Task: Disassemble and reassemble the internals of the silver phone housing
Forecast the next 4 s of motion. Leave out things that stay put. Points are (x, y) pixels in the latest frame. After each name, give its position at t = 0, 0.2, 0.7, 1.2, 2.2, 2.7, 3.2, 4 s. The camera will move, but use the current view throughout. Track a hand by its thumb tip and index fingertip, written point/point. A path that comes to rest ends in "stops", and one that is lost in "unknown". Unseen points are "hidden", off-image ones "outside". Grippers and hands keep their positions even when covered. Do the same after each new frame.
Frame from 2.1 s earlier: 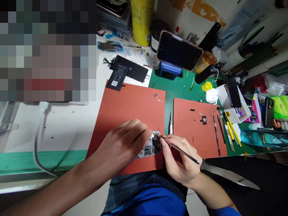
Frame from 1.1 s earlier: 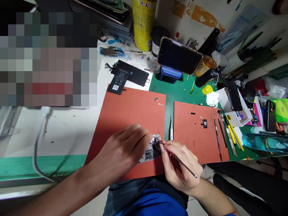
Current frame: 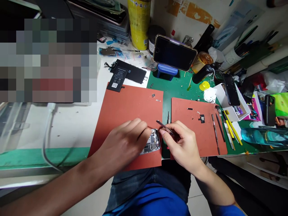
metal tweezers: (167, 129) (165, 131) (155, 132) (153, 133) (153, 133) (153, 133) (154, 134) (154, 131)
left hand: (142, 132)/(145, 137) (145, 132)/(144, 140) (143, 132)/(143, 141) (139, 135)/(145, 140) (137, 137)/(137, 138) (138, 137)/(135, 140) (146, 136)/(143, 140) (147, 133)/(147, 139)
right hand: (163, 131)/(161, 132) (163, 131)/(159, 131) (160, 131)/(153, 133) (160, 131)/(153, 133) (160, 131)/(154, 133) (160, 132)/(154, 133) (160, 132)/(154, 133) (159, 131)/(155, 136)

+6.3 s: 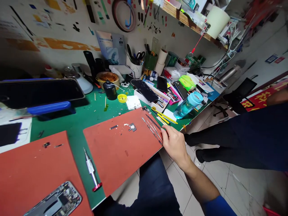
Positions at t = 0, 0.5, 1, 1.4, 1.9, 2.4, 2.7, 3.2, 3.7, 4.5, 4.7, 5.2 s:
silver phone housing: (49, 207) (49, 207) outside outside outside outside outside outside outside outside outside outside
metal tweezers: (154, 124) (151, 125) (156, 130) stops
silver screwdriver with red cap: (91, 169) (91, 169) (91, 169) (87, 170) (63, 157) (48, 157) (45, 159) (45, 159) (43, 188) outside outside outside
right hand: (163, 129)/(161, 132) (155, 135)/(155, 137) (98, 176)/(104, 178) (88, 179)/(93, 182) (36, 139)/(62, 145) (28, 165)/(40, 142) (24, 169)/(30, 151) (24, 169)/(28, 151) (4, 207)/(34, 174) outside/(8, 215) outside/(8, 215) outside

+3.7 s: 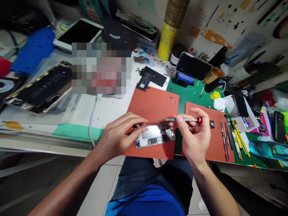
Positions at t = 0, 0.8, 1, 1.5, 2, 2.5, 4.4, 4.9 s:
silver phone housing: (154, 135) (151, 136) (151, 136) (150, 136) (153, 135) (161, 134) hidden (161, 134)
silver screwdriver with red cap: (181, 120) (170, 130) (170, 130) (168, 130) (182, 132) (196, 145) (182, 141) (178, 136)
left hand: (144, 128)/(146, 124) (143, 129)/(145, 131) (142, 129)/(145, 132) (144, 130)/(144, 134) (149, 139)/(151, 126) (157, 142)/(162, 131) unknown
right hand: (177, 117)/(189, 111) (167, 130)/(178, 123) (167, 131)/(178, 123) (166, 132)/(177, 124) (181, 133)/(192, 128) (192, 147)/(206, 146) (175, 140)/(188, 140) (177, 140)/(183, 138)

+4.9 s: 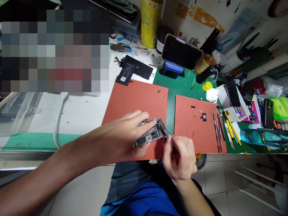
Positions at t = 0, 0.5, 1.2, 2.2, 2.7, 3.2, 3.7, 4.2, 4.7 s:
silver phone housing: (147, 135) (146, 135) (146, 135) (144, 136) (136, 139) (138, 139) stops
silver screwdriver with red cap: (167, 134) (166, 135) (168, 138) (160, 104) (159, 133) (161, 140) (160, 140) (160, 140) (169, 139)
right hand: (167, 139)/(172, 137) (167, 140)/(170, 138) (165, 141)/(169, 140) (162, 104)/(166, 100) (164, 133)/(169, 128) (164, 140)/(170, 135) (161, 141)/(167, 135) (161, 142)/(165, 134) (171, 139)/(177, 135)

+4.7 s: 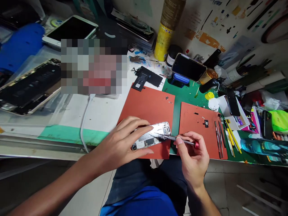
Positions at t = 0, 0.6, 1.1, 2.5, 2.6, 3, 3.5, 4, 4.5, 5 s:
silver phone housing: (151, 137) (155, 135) stops
left hand: (150, 147)/(153, 130) (150, 142)/(155, 133) (150, 141)/(159, 130) (154, 143)/(166, 126) (153, 143)/(166, 126) (153, 143)/(166, 126) (157, 143)/(165, 128) (156, 142)/(165, 129) (157, 143)/(165, 128) (152, 140)/(161, 127)
right hand: (178, 140)/(183, 137) (170, 145)/(181, 142) (169, 144)/(180, 140) (170, 143)/(180, 139) (170, 143)/(180, 139) (169, 142)/(179, 138) (171, 140)/(176, 137) stops

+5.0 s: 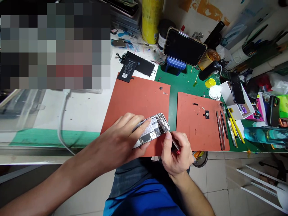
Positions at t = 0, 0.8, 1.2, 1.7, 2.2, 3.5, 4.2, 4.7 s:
silver phone housing: (149, 131) (149, 131) (150, 130) (150, 130) (149, 131) (142, 133) stops
silver screwdriver with red cap: (167, 133) (168, 133) (167, 134) (166, 134) (172, 137) (160, 134) (160, 137) (161, 137)
left hand: (144, 138)/(154, 122) (145, 140)/(156, 122) (144, 140)/(154, 123) (147, 140)/(155, 123) (146, 138)/(152, 122) (130, 130)/(133, 132) (132, 132)/(136, 134) (139, 140)/(138, 128)
right hand: (167, 135)/(171, 134) (169, 135)/(171, 134) (167, 138)/(168, 135) (164, 137)/(165, 135) (169, 137)/(175, 134) (164, 133)/(168, 129) (162, 139)/(165, 132) (164, 138)/(167, 131)

